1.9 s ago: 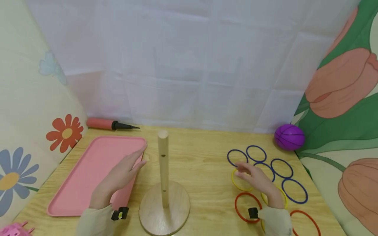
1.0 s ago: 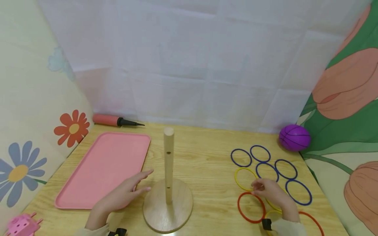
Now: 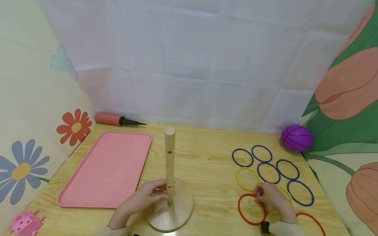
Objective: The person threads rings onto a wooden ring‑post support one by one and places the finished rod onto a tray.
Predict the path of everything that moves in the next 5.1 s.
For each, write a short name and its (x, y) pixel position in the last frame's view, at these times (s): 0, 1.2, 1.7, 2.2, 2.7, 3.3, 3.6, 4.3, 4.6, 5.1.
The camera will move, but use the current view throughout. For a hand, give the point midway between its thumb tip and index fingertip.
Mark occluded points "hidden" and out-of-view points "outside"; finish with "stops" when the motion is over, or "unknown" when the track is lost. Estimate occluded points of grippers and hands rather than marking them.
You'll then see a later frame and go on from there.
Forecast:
wooden ring post with round base: (170, 184) (172, 180) (177, 176) (181, 174) (186, 171) (190, 169) (191, 168) (195, 168) stops
red plastic ring: (252, 209) (253, 207) (251, 204) (250, 201) (250, 196) (249, 189) (248, 185) (247, 178) (246, 176) (245, 165)
left hand: (161, 189) (165, 189) (168, 185) (170, 182) (175, 180) (178, 178) (180, 177) (183, 177) stops
right hand: (241, 196) (242, 193) (241, 191) (240, 188) (242, 184) (242, 178) (242, 175) (242, 168) (242, 166) (241, 156)

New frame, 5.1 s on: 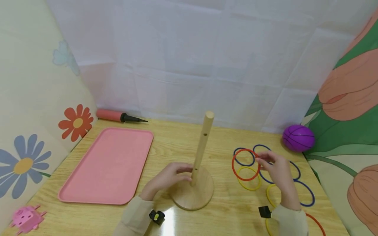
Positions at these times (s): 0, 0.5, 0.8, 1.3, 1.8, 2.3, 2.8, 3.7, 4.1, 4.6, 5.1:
red plastic ring: (246, 165) (242, 154) (240, 147) (237, 141) (236, 138) (238, 125) (228, 119) (207, 135) (202, 147) (195, 163) (192, 177)
left hand: (183, 172) (172, 171) (167, 173) (162, 177) stops
right hand: (242, 155) (239, 146) (238, 139) (235, 134) (233, 131) (236, 122) (229, 117) (210, 131) (203, 142) (193, 155) (189, 167)

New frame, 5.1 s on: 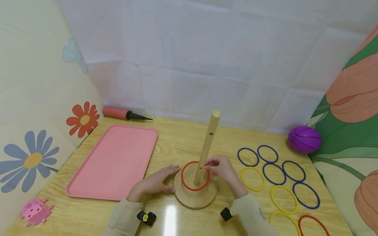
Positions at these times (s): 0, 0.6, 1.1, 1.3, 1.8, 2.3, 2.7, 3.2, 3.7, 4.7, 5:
red plastic ring: (196, 176) (197, 182) stops
yellow plastic ring: (253, 179) (253, 179) (253, 179) (253, 179) (253, 179) (253, 179) (253, 179) (253, 178) (251, 184) (244, 175) (242, 166)
right hand: (192, 166) (191, 171) (192, 169) (195, 166) (209, 159) (224, 156) (234, 159) (238, 166) (237, 171) (235, 163) (235, 156)

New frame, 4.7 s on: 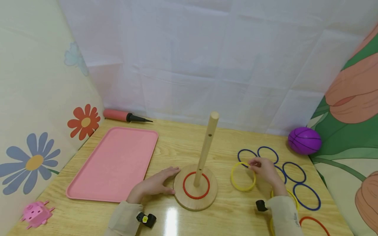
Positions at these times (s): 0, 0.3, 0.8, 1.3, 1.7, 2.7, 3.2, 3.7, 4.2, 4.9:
yellow plastic ring: (243, 176) (241, 168) (242, 149) (240, 134) (230, 126) (212, 133) (206, 151) (200, 170) (197, 183) (197, 184)
right hand: (235, 165) (235, 158) (239, 141) (239, 128) (231, 120) (216, 131) (207, 145) (198, 161) (193, 172) (192, 173)

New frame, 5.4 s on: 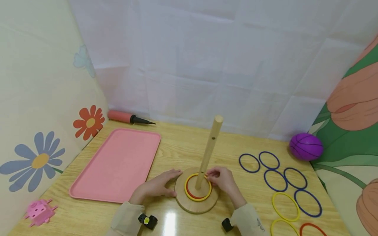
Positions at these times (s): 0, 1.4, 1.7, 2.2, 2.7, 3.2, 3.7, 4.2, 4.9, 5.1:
blue plastic ring: (249, 163) (249, 163) (250, 163) (244, 168) (240, 166) (236, 160) (233, 153) (233, 141) (239, 122) (231, 122)
right hand: (194, 175) (238, 150) (238, 153) (235, 159) (232, 159) (231, 152) (228, 142) (230, 130) (237, 114) (230, 114)

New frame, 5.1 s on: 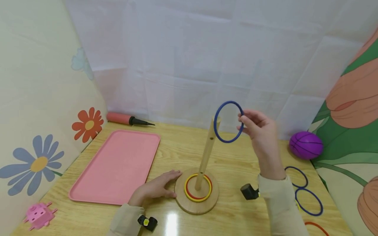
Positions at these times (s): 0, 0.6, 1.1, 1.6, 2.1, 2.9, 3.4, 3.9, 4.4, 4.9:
blue plastic ring: (229, 122) (209, 137) (202, 155) (199, 176) (199, 184) stops
right hand: (228, 114) (209, 128) (200, 145) (195, 164) (193, 172) (194, 173) (201, 169) (220, 171) (243, 181) (253, 196)

